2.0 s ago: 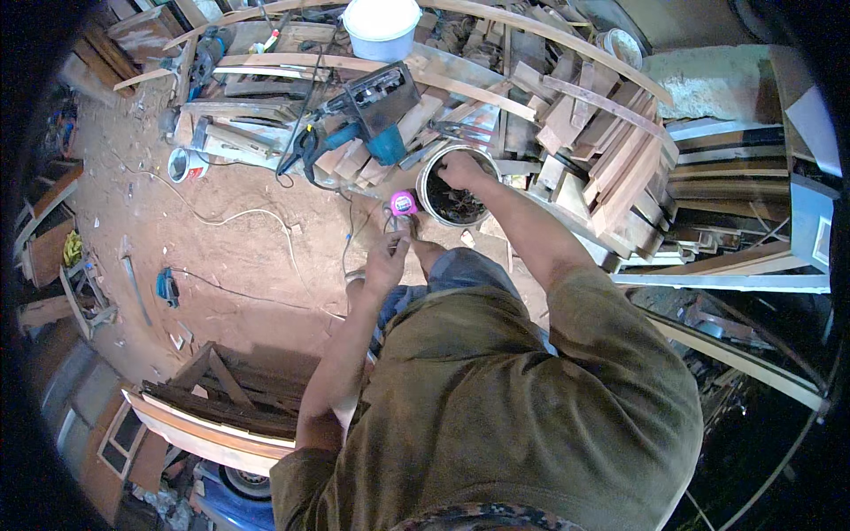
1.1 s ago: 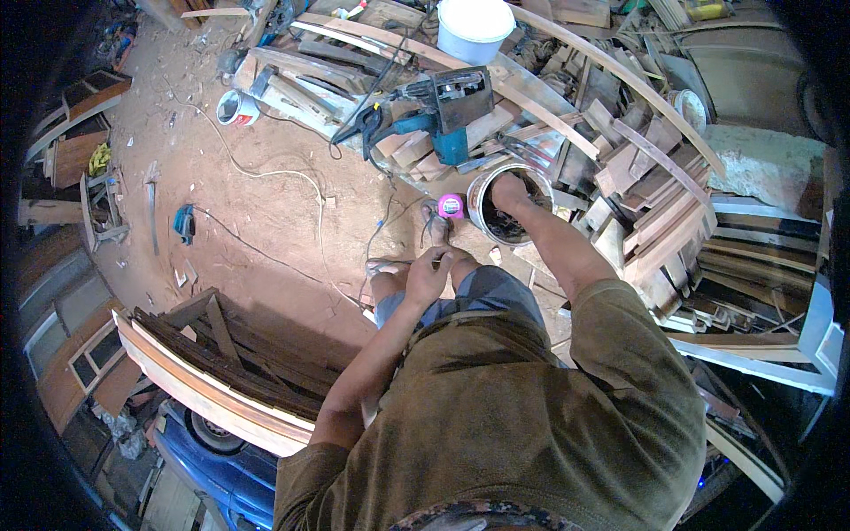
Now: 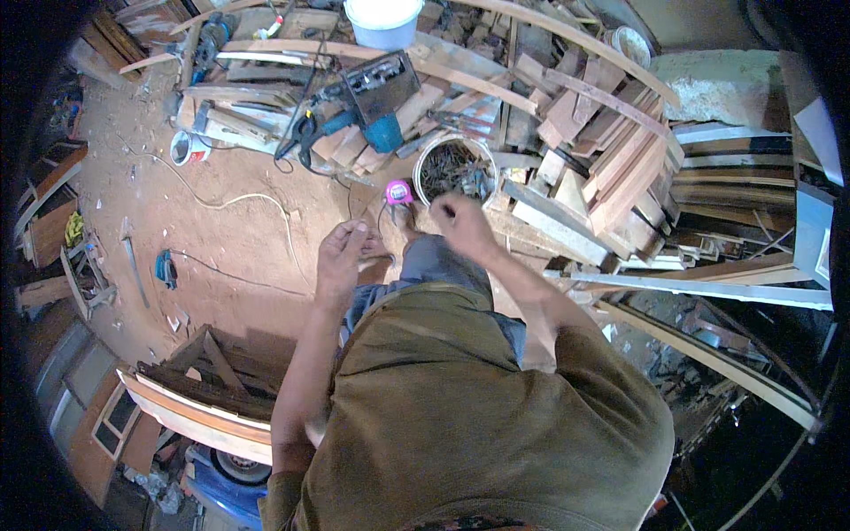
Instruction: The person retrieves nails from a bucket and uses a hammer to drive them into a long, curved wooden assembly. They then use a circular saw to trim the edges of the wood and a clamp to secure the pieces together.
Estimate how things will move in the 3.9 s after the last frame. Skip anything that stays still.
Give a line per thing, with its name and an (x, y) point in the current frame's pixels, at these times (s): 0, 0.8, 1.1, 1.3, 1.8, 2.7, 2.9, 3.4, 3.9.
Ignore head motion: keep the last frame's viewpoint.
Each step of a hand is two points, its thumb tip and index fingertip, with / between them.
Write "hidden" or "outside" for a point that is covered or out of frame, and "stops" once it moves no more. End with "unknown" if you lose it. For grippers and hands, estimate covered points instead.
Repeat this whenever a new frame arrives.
small metal nails: (357, 232) (347, 256) (345, 254) (349, 254) (353, 248) (423, 209) (422, 223) (404, 230) (384, 231)
left hand: (362, 224)/(370, 225) (351, 250)/(358, 254) (348, 250)/(356, 252) (353, 248)/(361, 250) (358, 244)/(364, 246) (425, 203)/(430, 205) (422, 218)/(424, 217) (409, 223)/(413, 225) (389, 230)/(392, 233)
right hand: (436, 209)/(435, 208) (429, 158)/(439, 156) (432, 158)/(442, 154) (433, 155)/(443, 156) (432, 155)/(441, 154) (440, 228)/(438, 233) (428, 241)/(427, 245) (433, 153)/(441, 151) (443, 176)/(446, 175)

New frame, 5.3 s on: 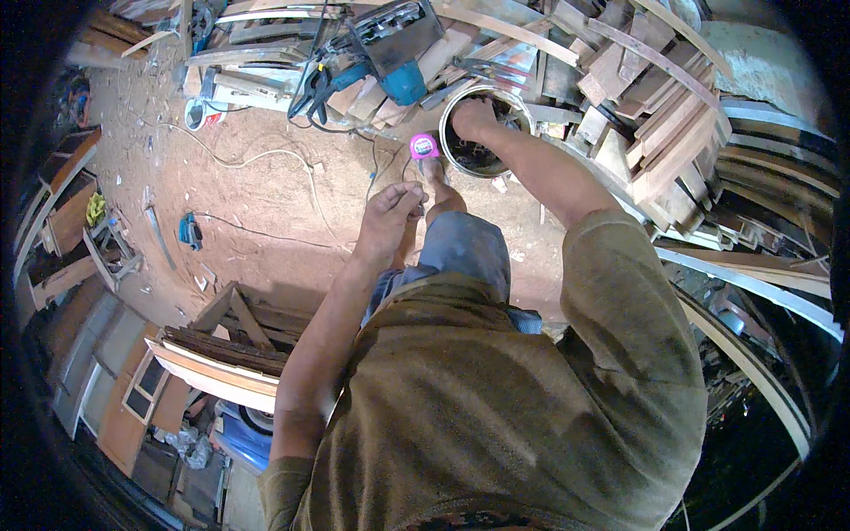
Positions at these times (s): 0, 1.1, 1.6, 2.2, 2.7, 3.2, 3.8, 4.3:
small metal nails: (413, 192) (433, 174) (421, 185) (427, 193) (434, 197) (433, 193) (466, 142) (468, 155)
left hand: (418, 192)/(423, 196) (438, 172)/(439, 168) (431, 183)/(432, 181) (435, 195)/(436, 190) (438, 197)/(438, 193) (440, 197)/(438, 192) (472, 148)/(466, 139) (463, 161)/(460, 154)
right hand: (461, 124)/(460, 118) (504, 121)/(505, 119) (471, 113)/(472, 115) (463, 111)/(460, 109) (454, 110)/(454, 112) (480, 109)/(478, 103) (512, 142)/(509, 131) (485, 153)/(481, 145)

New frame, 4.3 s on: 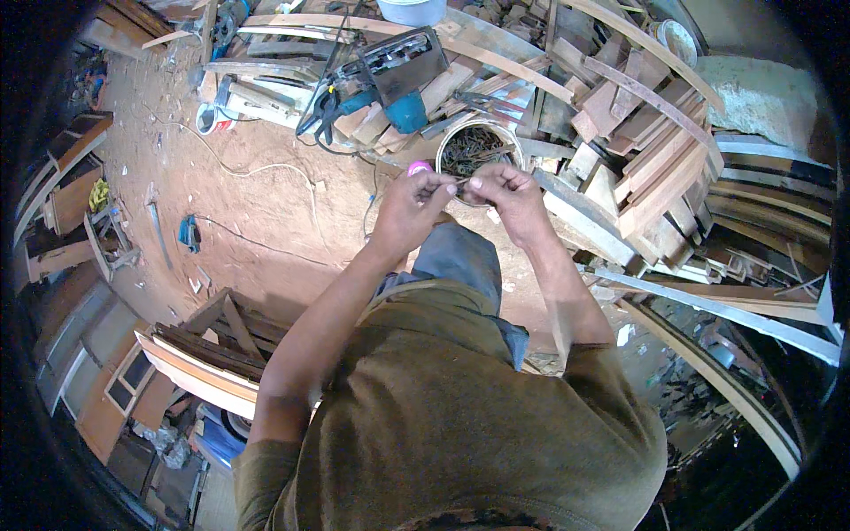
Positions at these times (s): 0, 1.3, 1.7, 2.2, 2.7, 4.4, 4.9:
small metal nails: (458, 185) (408, 245) (412, 248) (413, 249) (412, 248) (437, 168) (325, 247)
left hand: (452, 190)/(450, 184) (408, 252)/(409, 254) (411, 253)/(410, 254) (414, 252)/(411, 252) (412, 252)/(411, 251) (433, 176)/(439, 173) (321, 257)/(323, 254)
right hand: (473, 184)/(471, 176) (462, 153)/(461, 151) (462, 154)/(463, 153) (460, 156)/(461, 153) (471, 150)/(469, 149) (458, 189)/(453, 179) (333, 205)/(333, 200)

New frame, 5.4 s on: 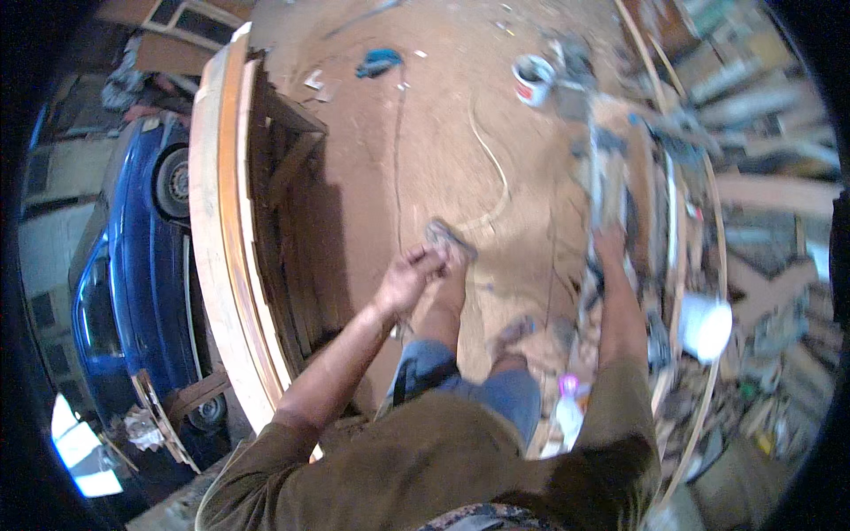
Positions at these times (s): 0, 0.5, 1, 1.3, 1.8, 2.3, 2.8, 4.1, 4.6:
hatchet with a wooden handle: (612, 186) (543, 103) (448, 24) (328, 24) (242, 80) (243, 81) (248, 88) (267, 69) (260, 70)
small metal nails: (436, 260) (293, 183) (220, 141) (214, 121) (215, 111) (214, 111) (214, 113) (205, 101) (209, 98)
left hand: (445, 249)/(450, 251) (295, 177)/(299, 179) (221, 138)/(225, 142) (215, 119)/(216, 122) (214, 110)/(216, 113) (213, 110)/(215, 114) (214, 111)/(215, 113) (205, 101)/(206, 101) (210, 97)/(210, 98)
right hand: (597, 226)/(617, 216) (603, 180)/(609, 190) (439, 43)/(447, 48) (312, 32)/(319, 34) (222, 88)/(232, 83) (218, 93)/(230, 87) (227, 94)/(237, 87) (247, 76)/(258, 74) (239, 78)/(249, 77)

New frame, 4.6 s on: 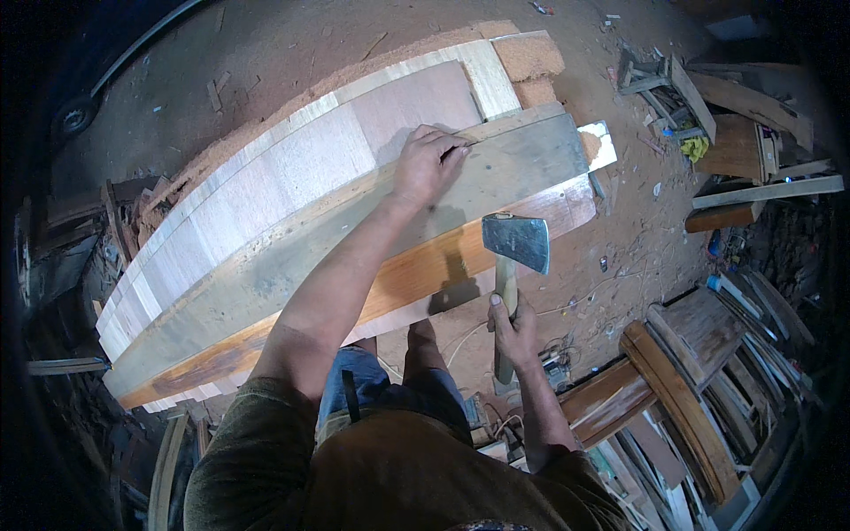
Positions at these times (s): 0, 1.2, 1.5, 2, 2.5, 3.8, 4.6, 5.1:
hatchet with a wooden handle: (506, 279) (516, 204) (508, 200) (502, 201) (496, 198) (480, 203) (453, 433) (413, 466)
left hand: (466, 151)/(463, 145) (465, 151)/(461, 145) (463, 152)/(459, 147) (448, 149)/(454, 129) (452, 156)/(449, 129) (424, 238)/(410, 179) (388, 244)/(387, 200) (296, 401)/(292, 395)
right hand: (495, 298)/(495, 300) (492, 217)/(501, 221) (491, 219)/(502, 224) (485, 220)/(500, 221) (484, 217)/(494, 226) (464, 222)/(477, 226) (439, 442)/(440, 444) (406, 470)/(404, 471)

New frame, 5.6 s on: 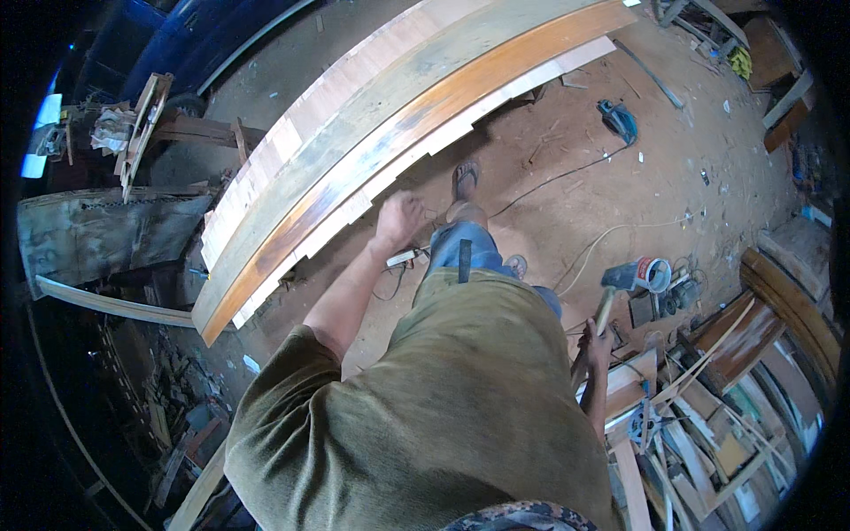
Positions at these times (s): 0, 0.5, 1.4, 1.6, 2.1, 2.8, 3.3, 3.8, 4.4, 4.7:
hatchet with a wooden handle: (604, 311) (562, 136) (565, 70) (567, 71) (559, 61) (557, 29) (543, 265) (461, 277) (278, 299) (254, 304)
left hand: (421, 205)/(415, 202) (456, 82)/(436, 46) unknown
right hand: (588, 320)/(588, 327) (548, 128)/(551, 136) (558, 59)/(551, 63) (559, 59)/(552, 63) (545, 58)/(554, 60) (543, 31)/(559, 31) (532, 264)/(537, 269) (450, 282)/(457, 280) (278, 308)/(286, 307) (252, 313)/(260, 303)

